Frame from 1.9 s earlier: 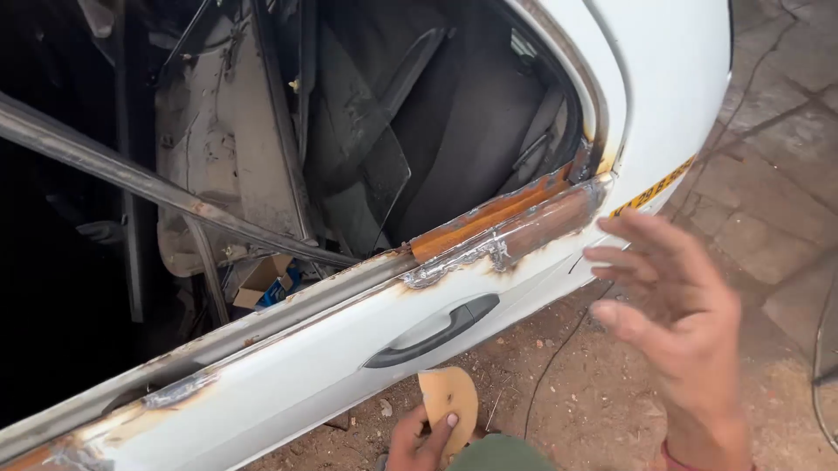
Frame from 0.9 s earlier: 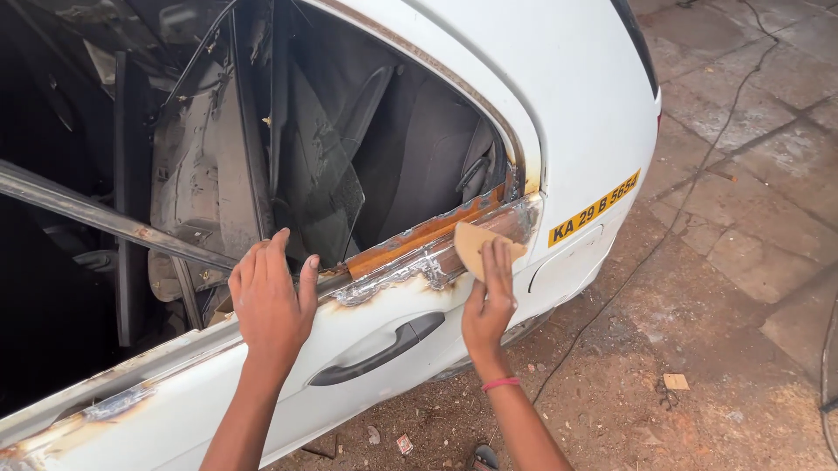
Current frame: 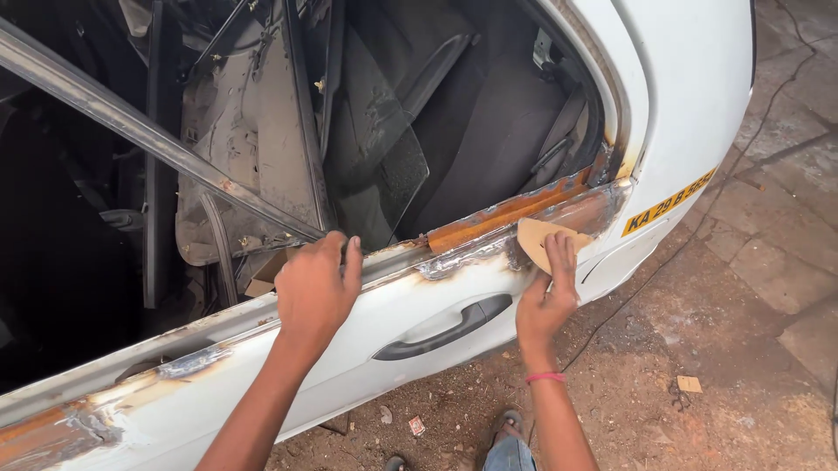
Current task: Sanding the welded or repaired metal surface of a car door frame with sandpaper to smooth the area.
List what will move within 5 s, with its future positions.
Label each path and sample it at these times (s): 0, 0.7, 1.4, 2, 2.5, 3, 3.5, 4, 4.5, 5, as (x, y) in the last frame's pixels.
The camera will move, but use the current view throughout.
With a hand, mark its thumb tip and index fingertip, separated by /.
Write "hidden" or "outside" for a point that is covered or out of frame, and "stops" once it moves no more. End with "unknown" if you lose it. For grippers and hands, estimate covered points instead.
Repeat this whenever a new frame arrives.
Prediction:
folded tan sandpaper disc: (550, 243) (534, 248) (499, 250) (540, 241) (427, 282) (488, 259) (460, 271) (465, 267) (543, 244) (603, 229)
left hand: (368, 239)/(353, 247) (368, 232)/(352, 243) (368, 231)/(354, 246) (368, 237)/(348, 248) (368, 237)/(349, 244) (367, 240)/(354, 245) (433, 307)/(439, 284) (430, 301)/(444, 274) (506, 263)/(521, 232) (558, 263)/(573, 234)
right hand: (529, 268)/(531, 238) (519, 276)/(509, 248) (496, 290)/(481, 252) (513, 271)/(501, 243) (478, 286)/(461, 253) (511, 285)/(489, 255) (486, 291)/(465, 268) (511, 267)/(491, 247) (578, 244)/(564, 221) (622, 245)/(607, 219)

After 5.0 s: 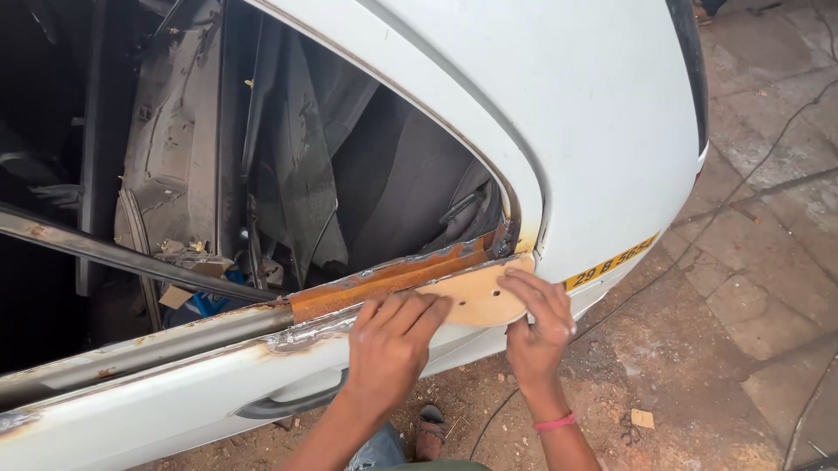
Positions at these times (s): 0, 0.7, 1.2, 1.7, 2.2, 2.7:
folded tan sandpaper disc: (479, 296) (416, 319) (353, 333) (366, 332) (368, 311) (428, 298)
left hand: (421, 332)/(436, 304) (342, 351)/(355, 323) (312, 367)/(322, 343) (311, 365)/(312, 349) (314, 354)/(314, 333) (292, 328)/(288, 275)
right hand: (507, 310)/(489, 283) (444, 326)/(427, 301) (409, 332)/(385, 305) (384, 341)/(375, 309) (374, 336)/(355, 298) (406, 310)/(413, 281)

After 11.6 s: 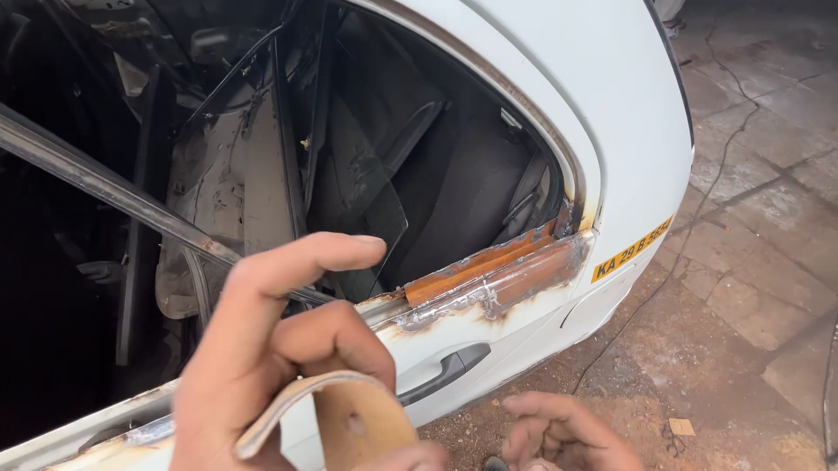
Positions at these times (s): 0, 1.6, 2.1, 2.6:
folded tan sandpaper disc: (348, 421) (725, 217) (723, 286) outside
left hand: outside/(344, 413) (634, 217)/(619, 189) unknown
right hand: (539, 466)/(526, 408) (725, 238)/(726, 222) (733, 300)/(724, 294) outside

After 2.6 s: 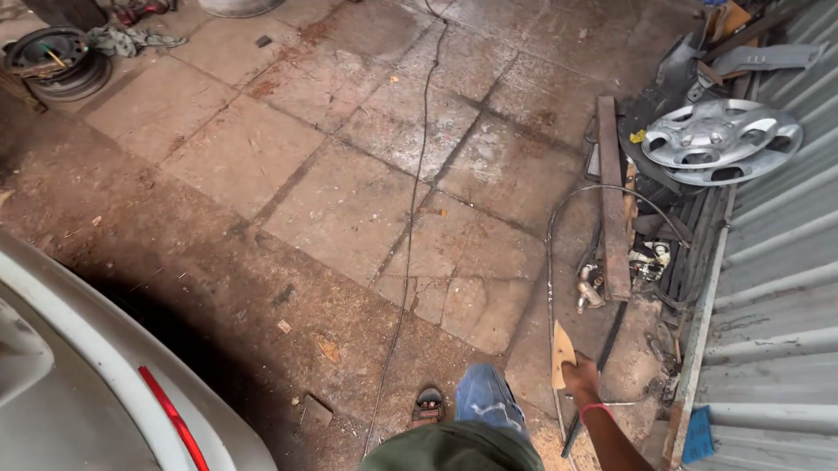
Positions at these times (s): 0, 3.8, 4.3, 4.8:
folded tan sandpaper disc: (562, 355) outside hidden outside
right hand: (565, 363)/(563, 353) outside unknown

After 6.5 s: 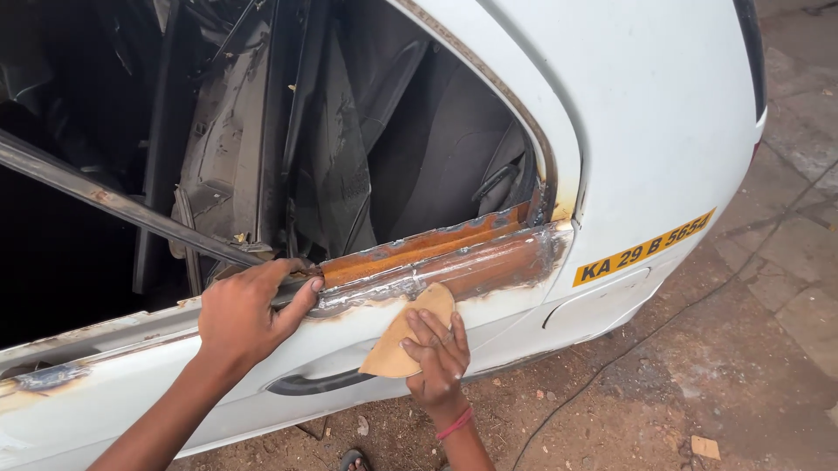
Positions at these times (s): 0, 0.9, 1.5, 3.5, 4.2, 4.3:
folded tan sandpaper disc: (409, 335) (459, 306) (467, 281) (523, 260) (498, 277) (479, 289)
left hand: (319, 287)/(299, 272) (380, 288)/(375, 225) (424, 242)/(427, 224) unknown
right hand: (432, 344)/(416, 343) (475, 324)/(463, 321) (487, 298)/(481, 253) (512, 303)/(521, 249) (518, 296)/(521, 257) (493, 308)/(487, 267)

